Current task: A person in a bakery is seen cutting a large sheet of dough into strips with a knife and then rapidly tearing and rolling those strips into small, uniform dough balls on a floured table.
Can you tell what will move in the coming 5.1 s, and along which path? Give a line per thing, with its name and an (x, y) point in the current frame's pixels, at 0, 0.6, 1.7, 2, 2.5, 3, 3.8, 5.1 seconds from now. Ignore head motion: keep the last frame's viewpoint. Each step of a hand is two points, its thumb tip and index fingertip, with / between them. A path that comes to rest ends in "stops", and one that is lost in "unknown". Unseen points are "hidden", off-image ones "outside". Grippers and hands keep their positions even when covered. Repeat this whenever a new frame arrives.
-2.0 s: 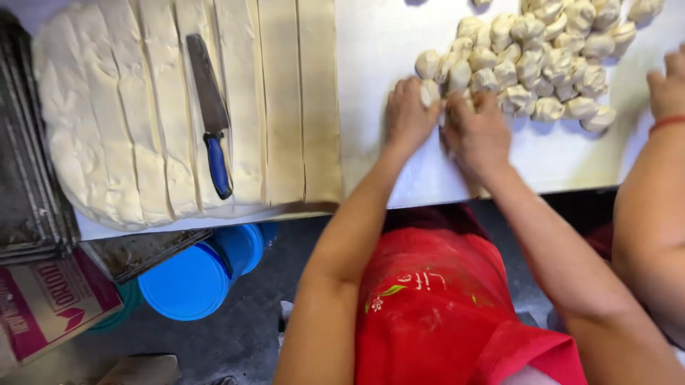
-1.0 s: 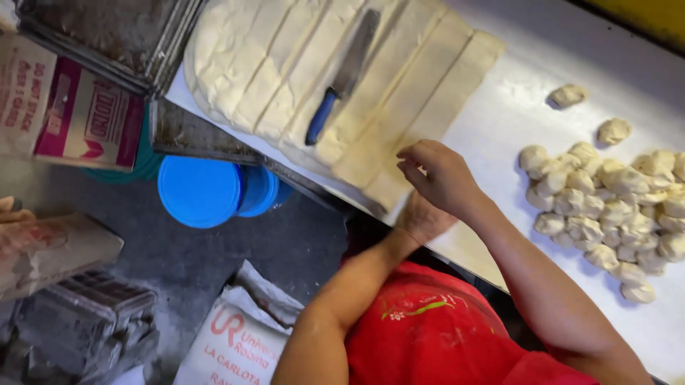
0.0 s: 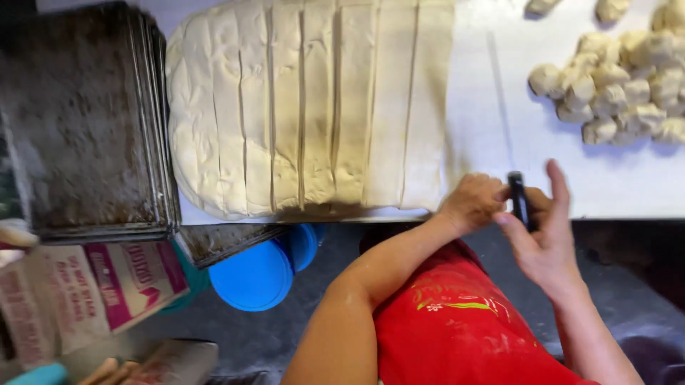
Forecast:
knife with blue handle: (512, 160) (524, 166) (408, 54) (396, 187) (402, 246) (368, 72) (360, 183) (248, 134)
left hand: (504, 197)/(499, 199) (500, 215)/(492, 206) (346, 174)/(345, 167) (351, 183)/(351, 174) (366, 203)/(362, 189) (333, 182)/(330, 169) (331, 223)/(328, 175) (350, 232)/(337, 241)
right hand: (500, 217)/(552, 165) (511, 211)/(538, 180) (405, 61)/(404, 36) (390, 219)/(398, 180) (398, 288)/(410, 238) (365, 97)/(370, 38) (348, 207)/(356, 168) (410, 115)/(407, 108)

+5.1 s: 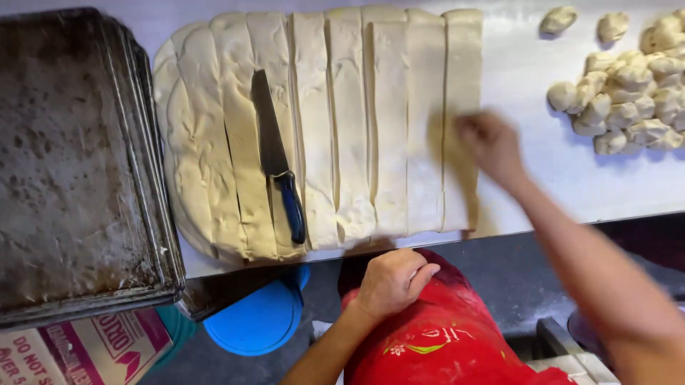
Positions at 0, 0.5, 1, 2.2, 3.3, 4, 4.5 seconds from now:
long strip of dough: (461, 118) (464, 127) (453, 138) (608, 202) (560, 193) (567, 185) (438, 169)
left hand: (434, 265)/(417, 276) (442, 68)/(443, 49) (506, 58)/(497, 39) (545, 231)/(540, 209) (535, 97)/(498, 107) (627, 199)/(580, 191) (542, 202)/(520, 184)
right hand: (466, 130)/(460, 123) (470, 26)/(463, 27) (509, 157)/(510, 142) (617, 221)/(626, 204) (551, 218)/(564, 176) outside (547, 221)/(556, 180)

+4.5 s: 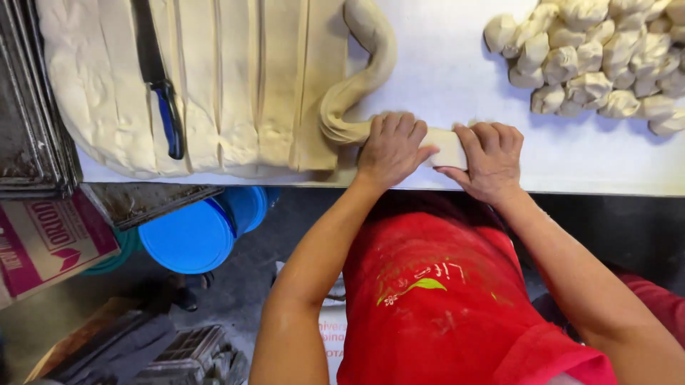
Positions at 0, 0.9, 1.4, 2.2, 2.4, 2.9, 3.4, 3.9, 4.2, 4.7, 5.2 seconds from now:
long strip of dough: (345, 102) (346, 107) (344, 132) (343, 135) (350, 143) (338, 136) (336, 126) (338, 117) stops
small dough ball: hidden hidden hidden hidden hidden hidden hidden hidden (538, 38) outside outside
left hand: (437, 149)/(418, 126) (491, 78)/(493, 51) (450, 169)/(428, 154) (435, 183)/(414, 146) (479, 165)/(476, 140) (468, 155)/(450, 132) (480, 152)/(480, 125) (495, 108)/(482, 111) (483, 146)/(474, 93) (479, 131)/(463, 120) (440, 139)/(433, 126)
right hand: (437, 170)/(457, 126) (496, 101)/(508, 84) (473, 160)/(487, 137) (469, 170)/(470, 141) (482, 163)/(481, 140) (501, 148)/(524, 114) (491, 116)/(485, 125) (511, 101)/(503, 112) (536, 81)/(558, 32) (472, 95)/(472, 106) (473, 94)/(464, 95)

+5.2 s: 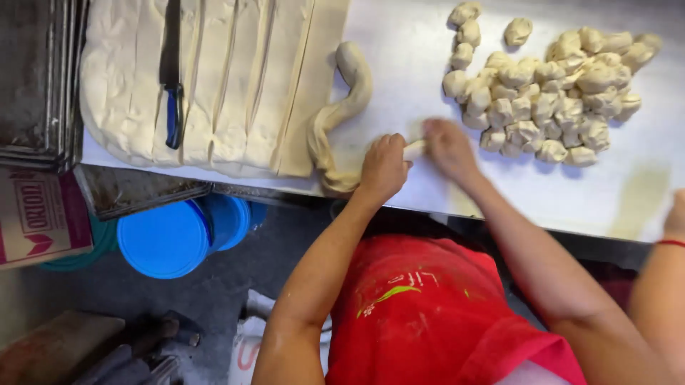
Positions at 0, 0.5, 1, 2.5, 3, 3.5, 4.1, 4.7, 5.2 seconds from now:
long strip of dough: (320, 130) (326, 123) (320, 125) (327, 125) (328, 118) (330, 114) (339, 110) (339, 117) (368, 162)
small dough ball: hidden (435, 209) (415, 24) stops
small dough ball: hidden hidden hidden hidden hidden hidden (420, 227) (434, 47) (434, 47)
left hand: (407, 162)/(401, 150) (409, 127)/(402, 128) (392, 185)/(382, 145) (422, 168)/(409, 115) (410, 152)/(400, 146) (382, 150)/(371, 134) (391, 111)/(381, 122) (345, 117)/(334, 119) (439, 170)/(437, 148)
right hand: (431, 124)/(426, 126) (419, 205)/(426, 206) (381, 143)/(387, 157) (429, 123)/(438, 98) (402, 121)/(406, 131) (408, 98)/(410, 93) (400, 218)/(396, 225) (372, 174)/(368, 155) (456, 171)/(460, 150)

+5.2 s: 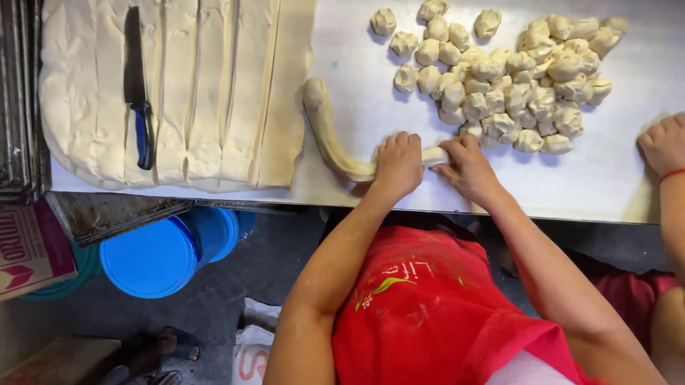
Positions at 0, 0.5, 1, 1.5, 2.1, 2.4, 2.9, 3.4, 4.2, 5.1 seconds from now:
long strip of dough: (348, 165) (339, 155) (344, 159) (332, 153) (334, 139) (333, 142) (332, 134) (336, 137) (373, 155) (370, 164)
left hand: (420, 167)/(415, 146) (424, 168)/(420, 154) (400, 153)/(398, 137) (419, 158)/(412, 150) (381, 171)/(377, 145) (403, 138)/(397, 135) (373, 163)/(369, 144) (409, 163)/(398, 120) (363, 161)/(352, 143) (413, 169)/(408, 147)
right hand: (436, 167)/(439, 145) (424, 134)/(426, 145) (453, 108)/(461, 81) (416, 129)/(415, 137) (386, 136)/(384, 146) (417, 149)/(417, 163) (375, 133)/(375, 142) (425, 171)/(414, 170) (400, 170)/(397, 144) (432, 170)/(431, 148)

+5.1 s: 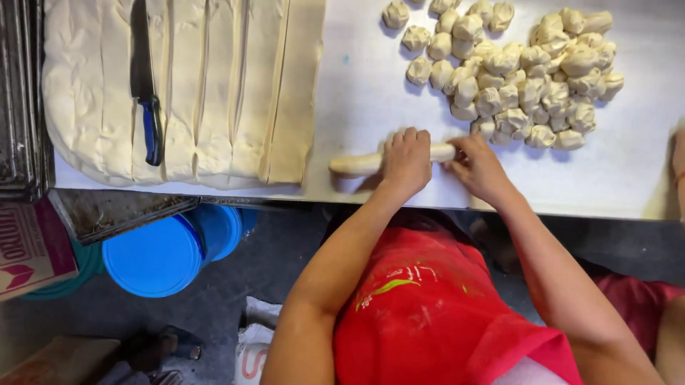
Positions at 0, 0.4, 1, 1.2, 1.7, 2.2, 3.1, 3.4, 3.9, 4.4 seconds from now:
long strip of dough: (385, 160) (380, 166) (376, 159) (371, 157) (363, 149) (375, 157) (377, 155) (368, 141) (386, 147) (391, 141)
small dough ball: hidden hidden hidden hidden (440, 214) (446, 68) stops
left hand: (429, 165)/(424, 142) (430, 166)/(429, 149) (407, 140)/(412, 125) (408, 154)/(408, 141) (420, 113)/(405, 122) (392, 172)/(383, 138) (385, 174)/(372, 139) (409, 131)/(399, 137) (381, 161)/(374, 144) (407, 147)/(399, 143)
right hand: (449, 166)/(448, 143) (433, 137)/(431, 148) (497, 92)/(516, 63) (422, 124)/(420, 133) (424, 210)/(415, 212) (396, 133)/(396, 143) (387, 135)/(387, 147) (414, 134)/(411, 145) (413, 111)/(407, 115) (402, 117)/(404, 125)

